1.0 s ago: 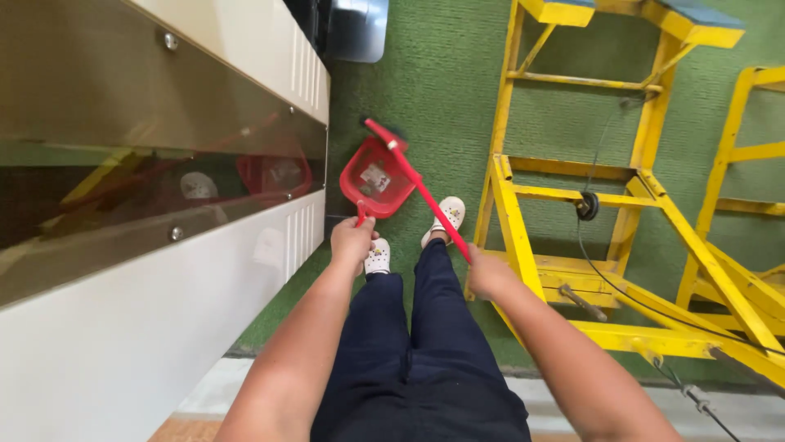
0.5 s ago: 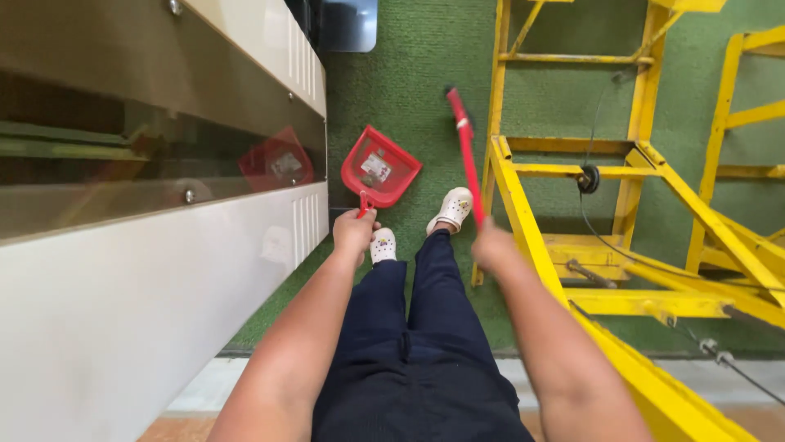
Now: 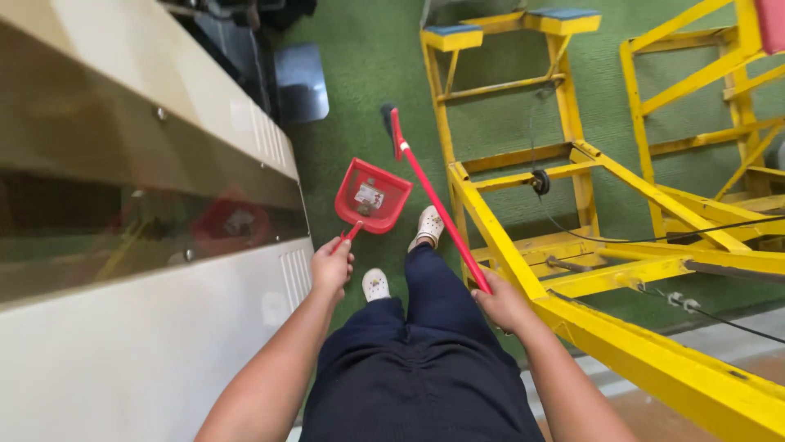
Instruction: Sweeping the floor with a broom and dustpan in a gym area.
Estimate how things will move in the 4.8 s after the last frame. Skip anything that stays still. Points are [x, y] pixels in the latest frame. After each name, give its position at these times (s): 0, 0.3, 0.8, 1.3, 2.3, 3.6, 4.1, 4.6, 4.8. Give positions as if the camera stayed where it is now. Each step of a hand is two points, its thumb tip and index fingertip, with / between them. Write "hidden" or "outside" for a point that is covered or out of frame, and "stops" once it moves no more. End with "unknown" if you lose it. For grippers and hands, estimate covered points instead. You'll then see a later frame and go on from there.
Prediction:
red long-handled dustpan: [370, 200] [408, 104] outside outside outside outside outside outside outside
red broom with black bristles: [433, 198] [487, 107] outside outside outside outside outside outside outside
left hand: [347, 242]/[342, 237] [371, 176]/[364, 171] outside outside outside outside outside outside outside
right hand: [474, 292]/[477, 267] [508, 213]/[510, 194] [579, 70]/[580, 54] [597, 4]/outside outside outside outside outside outside

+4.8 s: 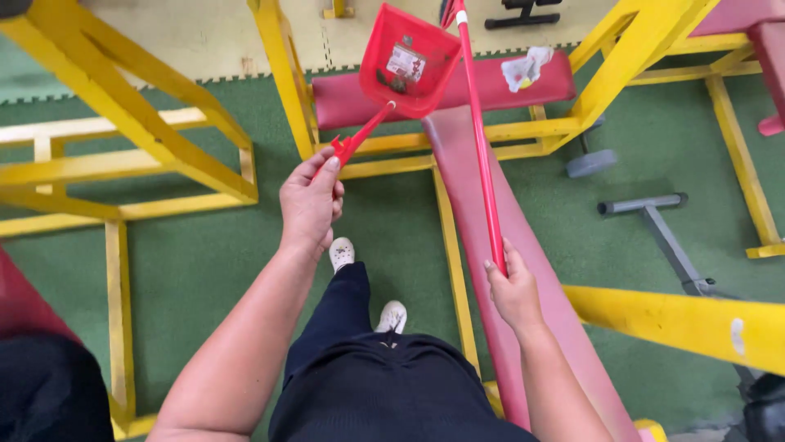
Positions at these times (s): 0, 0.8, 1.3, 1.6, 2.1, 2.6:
red long-handled dustpan: [408, 66] outside outside outside outside outside
red broom with black bristles: [480, 135] [514, 26] outside outside [563, 5] outside
left hand: [332, 162]/[335, 153] outside outside outside outside outside
right hand: [486, 263]/[497, 237] [491, 132]/[503, 120] [552, 45]/[563, 36] [557, 63]/[565, 57] [543, 69]/[551, 71] [532, 13]/[536, 23]

